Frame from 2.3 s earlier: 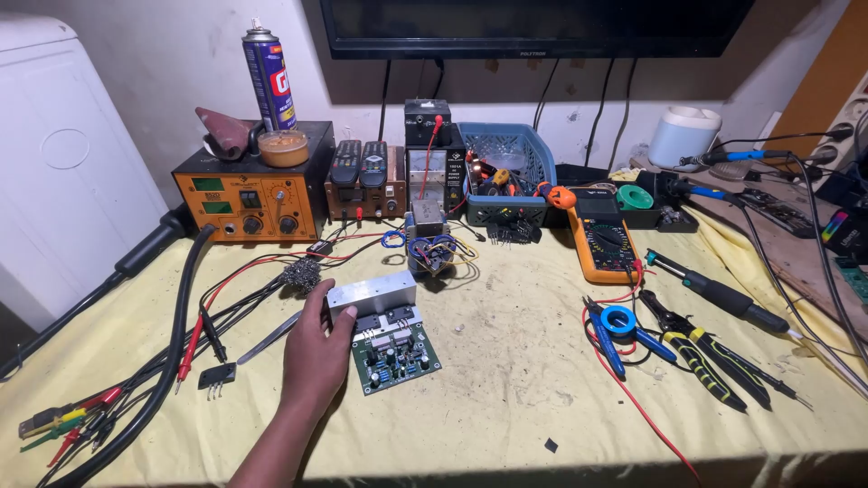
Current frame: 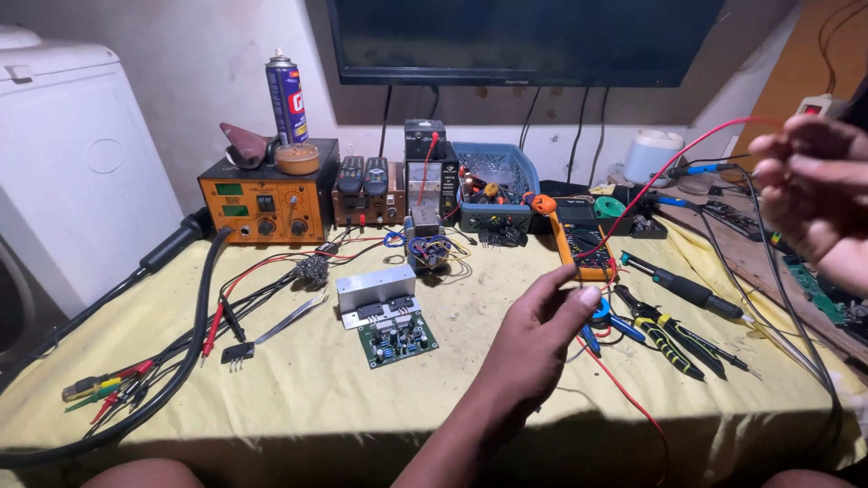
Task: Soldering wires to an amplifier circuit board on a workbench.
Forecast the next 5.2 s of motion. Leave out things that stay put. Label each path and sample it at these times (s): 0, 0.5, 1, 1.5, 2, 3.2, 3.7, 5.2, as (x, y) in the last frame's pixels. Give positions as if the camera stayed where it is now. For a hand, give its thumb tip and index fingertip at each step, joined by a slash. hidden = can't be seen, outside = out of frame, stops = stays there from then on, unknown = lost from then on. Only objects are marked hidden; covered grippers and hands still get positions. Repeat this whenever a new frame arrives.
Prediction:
bunch of short red and blue wires: (644, 190) (530, 284) (514, 301) (487, 328) (479, 307) (402, 354) stops
left hand: (588, 294)/(582, 267) (485, 300)/(492, 303) (488, 305)/(493, 304) (477, 304)/(484, 305) (478, 295)/(485, 300) (489, 326)/(493, 332) (479, 327)/(483, 336) (483, 324)/(486, 334)
right hand: (780, 182)/(772, 140) (644, 368)/(622, 358) (508, 290)/(495, 271) (492, 295)/(485, 296) (487, 288)/(484, 283) (507, 303)/(503, 311) (568, 248)/(558, 250) unknown

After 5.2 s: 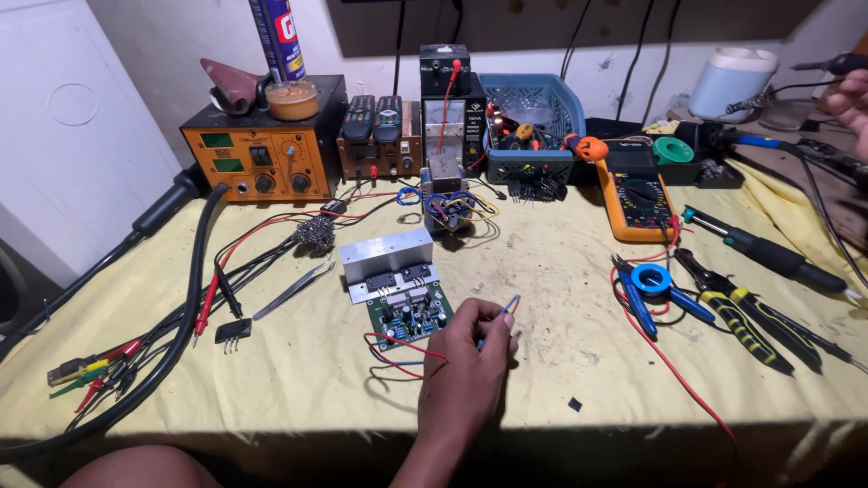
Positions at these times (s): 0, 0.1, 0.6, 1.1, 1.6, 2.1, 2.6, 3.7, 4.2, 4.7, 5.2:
blue-handled soldering iron: hidden (855, 80) (685, 348) (672, 370) (668, 376) stops
left hand: (506, 317)/(510, 329) (506, 321)/(510, 333) (508, 327)/(508, 344) (505, 325)/(506, 343) (506, 325)/(507, 343) (507, 327)/(513, 344) (503, 325)/(511, 338) (499, 325)/(502, 341) (504, 327)/(503, 339) (509, 329)/(504, 339) (517, 337)/(517, 340)

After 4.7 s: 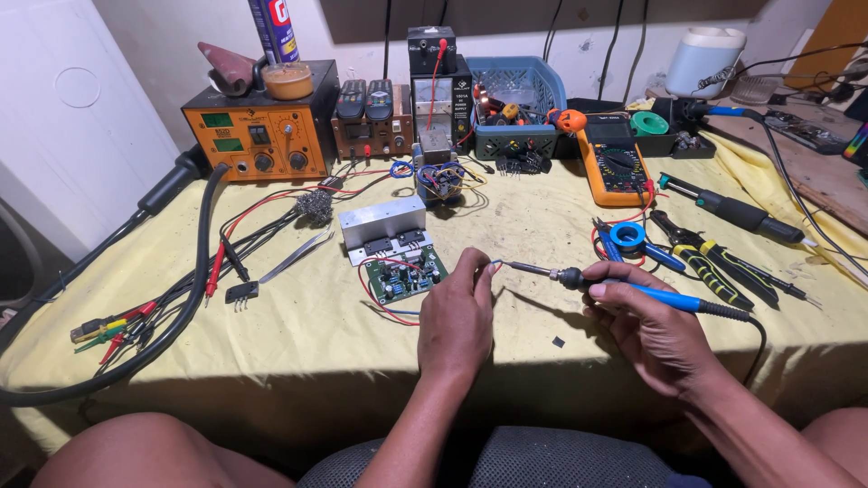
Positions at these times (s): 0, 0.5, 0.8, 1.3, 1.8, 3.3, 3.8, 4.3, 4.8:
blue-handled soldering iron: (625, 287) (625, 287) (625, 286) (625, 284) (635, 279) hidden hidden hidden (764, 60)
right hand: (595, 292)/(590, 274) (587, 279)/(582, 262) (587, 278)/(583, 262) (590, 276)/(586, 258) (608, 272)/(599, 256) unknown

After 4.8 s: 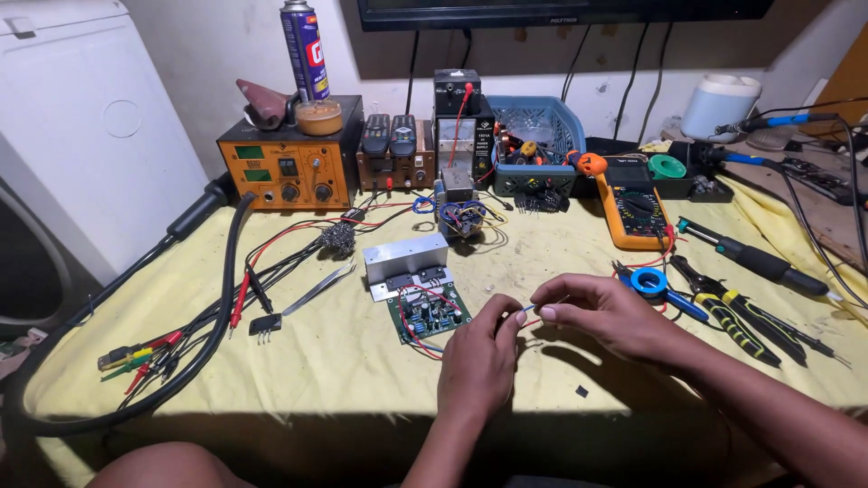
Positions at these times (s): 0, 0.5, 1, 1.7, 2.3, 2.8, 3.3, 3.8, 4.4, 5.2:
left hand: (520, 313)/(521, 322) (521, 318)/(519, 326) (516, 311)/(522, 316) (530, 320)/(526, 324) (523, 315)/(521, 323) (530, 317)/(526, 323) (528, 320)/(526, 328) (534, 325)/(533, 326) (528, 321)/(526, 325) (527, 327)/(529, 330)
right hand: (543, 312)/(530, 308) (544, 306)/(549, 322) (536, 330)/(529, 317) (536, 327)/(527, 322) (540, 326)/(532, 317) (541, 320)/(533, 315) (543, 322)/(539, 314) (544, 311)/(539, 310) (550, 301)/(550, 314) (548, 310)/(537, 309)

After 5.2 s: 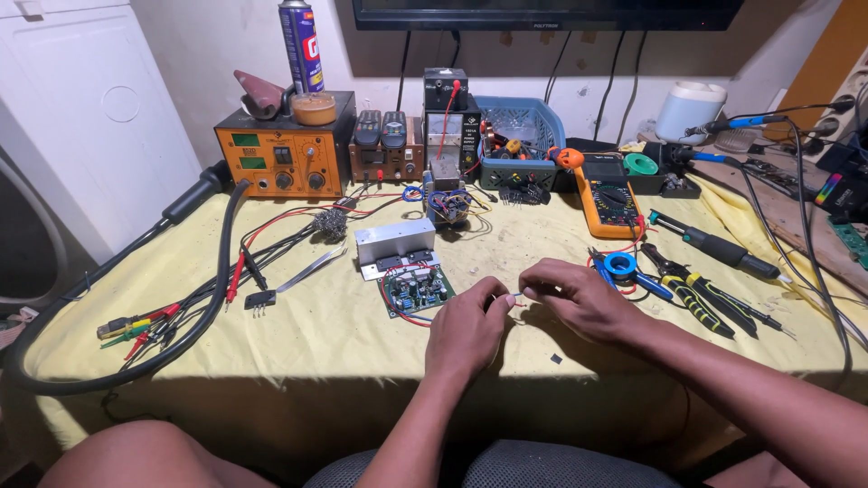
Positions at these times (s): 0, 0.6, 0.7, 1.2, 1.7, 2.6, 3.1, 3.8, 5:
bunch of short red and blue wires: (419, 310) (418, 308) (418, 309) (415, 309) (416, 307) (431, 313) (514, 278) (522, 258) (555, 260)
left hand: (506, 298)/(509, 303) (501, 289)/(503, 297) (501, 290)/(503, 298) (501, 289)/(503, 298) (499, 287)/(503, 297) (516, 291)/(514, 292) (487, 282)/(486, 287) (480, 278)/(484, 292) (377, 256)/(348, 222)
right hand: (526, 287)/(517, 286) (525, 302)/(519, 293) (522, 303)/(518, 295) (521, 300)/(520, 309) (527, 307)/(523, 290) (522, 305)/(518, 277) (545, 279)/(538, 279) (572, 251)/(557, 257) (539, 267)/(528, 268)

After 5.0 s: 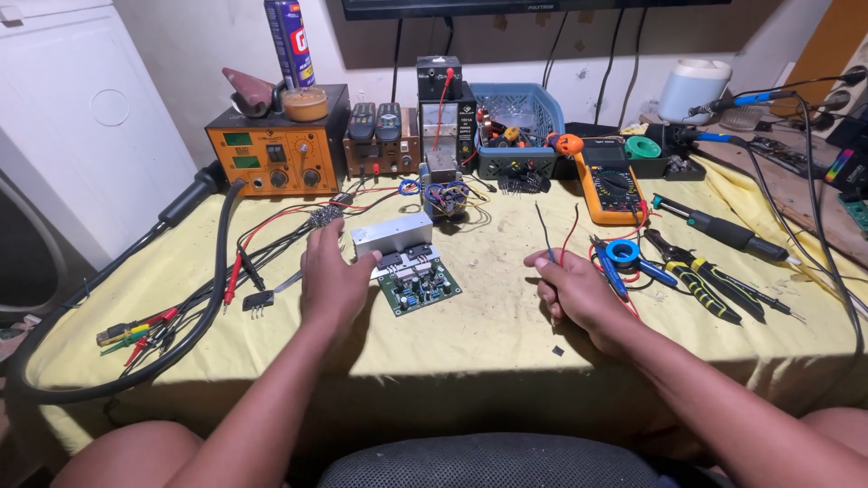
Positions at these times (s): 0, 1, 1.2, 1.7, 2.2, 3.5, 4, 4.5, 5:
bunch of short red and blue wires: (556, 253) (559, 257) (555, 250) (525, 268) (506, 316) (482, 343) (498, 315) (533, 300) (563, 281)
left hand: (375, 256)/(344, 223) (375, 255)/(359, 232) (370, 256)/(346, 224) (544, 250)/(550, 253) (511, 249)/(515, 270) (471, 222)/(476, 228) (430, 208)/(433, 220) (486, 256)/(461, 257) (551, 242)/(545, 234)
right hand: (540, 261)/(529, 263) (543, 263)/(527, 265) (540, 263)/(524, 271) (505, 308)/(545, 336) (555, 246)/(544, 230) (548, 282)/(543, 293) (533, 299)/(514, 301) (566, 261)/(553, 262) (570, 260)/(560, 262)

